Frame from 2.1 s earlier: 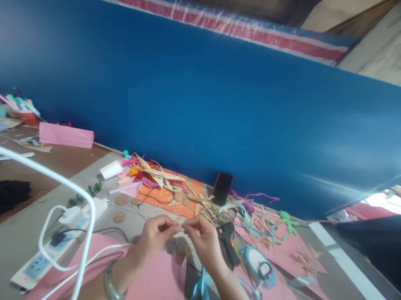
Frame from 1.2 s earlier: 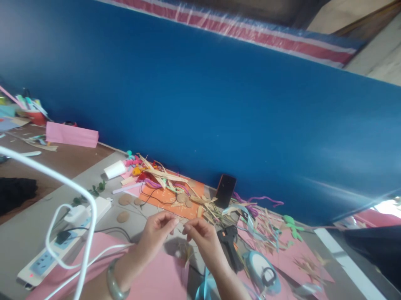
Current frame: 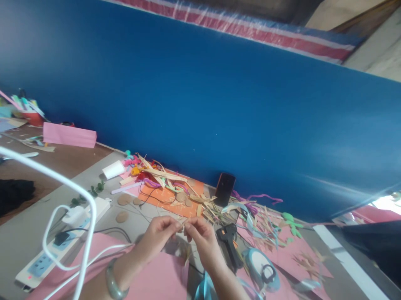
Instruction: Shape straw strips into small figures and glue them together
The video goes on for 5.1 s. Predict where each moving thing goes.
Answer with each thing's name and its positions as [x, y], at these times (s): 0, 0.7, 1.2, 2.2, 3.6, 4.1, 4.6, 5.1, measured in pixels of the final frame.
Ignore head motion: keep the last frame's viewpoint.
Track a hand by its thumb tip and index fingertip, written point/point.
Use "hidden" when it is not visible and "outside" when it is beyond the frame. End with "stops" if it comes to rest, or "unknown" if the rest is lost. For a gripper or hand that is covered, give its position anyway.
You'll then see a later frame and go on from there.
thin tan straw strip: [183, 224] [183, 227] [185, 222] [183, 227] [190, 217] [190, 220] [183, 222] [179, 224]
left hand: [182, 221]/[179, 234] [184, 230]/[178, 231] [182, 220]/[181, 233] [184, 227]/[181, 233] [179, 220]/[176, 223] [180, 222]/[177, 227] [182, 225]/[183, 222] [178, 221]/[176, 226]
right hand: [185, 222]/[185, 230] [186, 224]/[187, 230] [188, 223]/[189, 227] [185, 228]/[187, 225] [206, 213]/[208, 203] [200, 218]/[202, 228] [189, 221]/[185, 234] [183, 223]/[177, 238]

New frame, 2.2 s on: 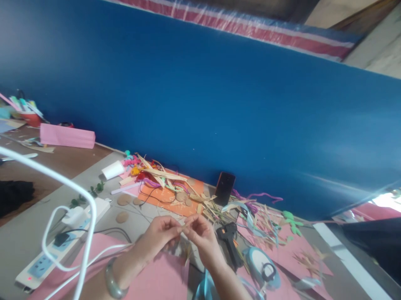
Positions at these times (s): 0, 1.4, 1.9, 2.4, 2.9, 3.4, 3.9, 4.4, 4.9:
thin tan straw strip: [183, 227] [190, 216] [190, 220] [183, 222] [179, 223] [175, 220] [178, 221] stops
black-handled scissors: [264, 283] [264, 283] [264, 283] [264, 283] [264, 283] [264, 283] [266, 291] [322, 282] [260, 269]
left hand: [184, 227]/[181, 233] [179, 220]/[176, 223] [180, 222]/[177, 227] [182, 225]/[183, 222] [178, 220]/[176, 226] [178, 220]/[171, 224] [178, 221]/[174, 225] [179, 222]/[175, 225] [181, 225]/[177, 227]
right hand: [184, 227]/[187, 225] [206, 212]/[207, 202] [200, 217]/[202, 228] [189, 221]/[185, 234] [183, 223]/[176, 238] [242, 283]/[238, 281] outside outside [267, 287]/[251, 276]

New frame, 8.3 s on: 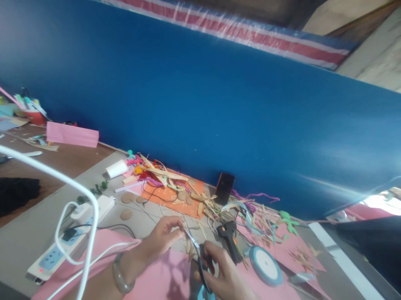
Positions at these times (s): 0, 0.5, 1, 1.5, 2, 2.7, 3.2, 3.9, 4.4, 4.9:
thin tan straw strip: [185, 232] [187, 235] [189, 238] [192, 245] [192, 245] [192, 240] [191, 220] [189, 227] [179, 219] [181, 223]
black-handled scissors: [198, 248] [199, 250] [201, 251] [200, 231] [202, 230] [205, 230] [216, 216] [202, 221] [200, 244] [198, 242]
left hand: [188, 232]/[190, 236] [189, 234]/[192, 238] [190, 235]/[191, 240] [192, 252]/[193, 258] [192, 251]/[194, 258] [186, 239]/[189, 241] [180, 217]/[181, 220] [188, 226]/[188, 229] [185, 223]/[185, 225] [187, 228]/[188, 230]
right hand: [204, 272]/[209, 268] [202, 268]/[213, 269] [200, 264]/[216, 269] [191, 243]/[199, 243] [193, 242]/[201, 242] [194, 240]/[205, 240] [202, 224]/[210, 229] [190, 228]/[196, 232] [201, 260]/[209, 257] [208, 261]/[213, 261]

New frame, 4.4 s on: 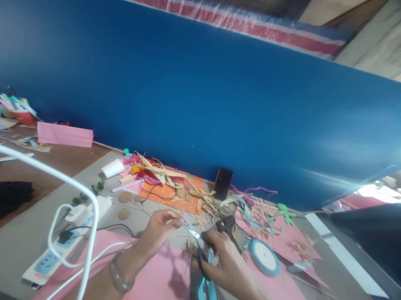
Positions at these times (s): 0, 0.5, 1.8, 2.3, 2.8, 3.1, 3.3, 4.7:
thin tan straw strip: [177, 217] [180, 220] [180, 223] [190, 229] [188, 228] [186, 224] [186, 218] [182, 220]
black-handled scissors: [200, 240] [197, 239] [204, 244] [205, 226] [200, 219] [201, 217] [205, 216] [196, 236]
left hand: [184, 221]/[184, 222] [186, 225]/[187, 227] [189, 230]/[189, 232] [190, 228]/[189, 232] [187, 226]/[188, 230] [184, 219]/[184, 227] [179, 211]/[180, 222] [182, 219]/[184, 225]
right hand: [201, 256]/[209, 253] [208, 257]/[212, 257] [217, 259]/[221, 260] [192, 236]/[200, 236] [187, 231]/[197, 232] [191, 228]/[200, 232] [192, 225]/[200, 230] [195, 249]/[208, 251]

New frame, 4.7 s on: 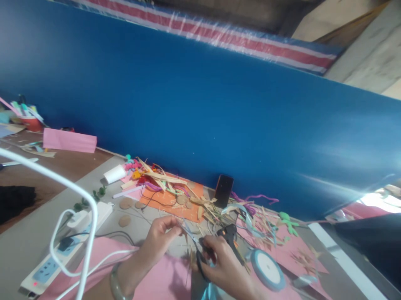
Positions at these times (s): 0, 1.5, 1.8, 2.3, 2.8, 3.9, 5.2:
thin tan straw strip: [183, 227] [183, 230] [184, 230] [185, 231] [187, 235] [191, 233] [174, 218]
black-handled scissors: [197, 244] [197, 245] [196, 245] [196, 244] [206, 239] [210, 213] [196, 220]
left hand: [182, 226]/[185, 232] [183, 227]/[185, 234] [183, 228]/[185, 234] [183, 228]/[185, 235] [186, 226]/[186, 234] [184, 232]/[186, 227] [181, 220]/[182, 224]
right hand: [196, 258]/[208, 261] [195, 262]/[205, 262] [193, 261]/[206, 262] [196, 258]/[207, 262] [199, 241]/[209, 252] [206, 219]/[210, 230] [191, 231]/[197, 239]

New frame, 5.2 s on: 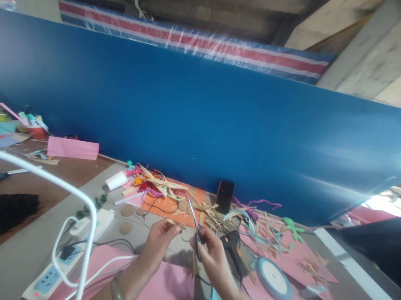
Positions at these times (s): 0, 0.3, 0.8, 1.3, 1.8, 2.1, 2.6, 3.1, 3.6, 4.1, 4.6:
thin tan straw strip: [175, 224] [176, 225] [176, 228] [177, 231] [178, 233] [179, 236] [180, 241] [181, 243] [182, 243] [185, 241] [186, 238]
black-handled scissors: [197, 226] [202, 244] [200, 250] [200, 252] [209, 249] [202, 253] [199, 255] [200, 257] [202, 258] [195, 238] [198, 238]
left hand: [182, 226]/[183, 230] [181, 228]/[183, 232] [182, 233]/[185, 234] [184, 236]/[185, 237] [186, 235]/[189, 239] [187, 243]/[190, 243] [189, 249]/[190, 248] [192, 252]/[189, 254] [193, 253]/[191, 256] [190, 243]/[188, 250] [179, 224]/[182, 237]
right hand: [192, 238]/[198, 246] [203, 261]/[211, 261] [204, 270]/[214, 270] [206, 272]/[218, 272] [213, 267]/[222, 269] [219, 273]/[220, 268] [220, 274]/[219, 269] [220, 277]/[224, 275] [221, 275]/[226, 274] [190, 246]/[198, 257] [192, 244]/[202, 256]

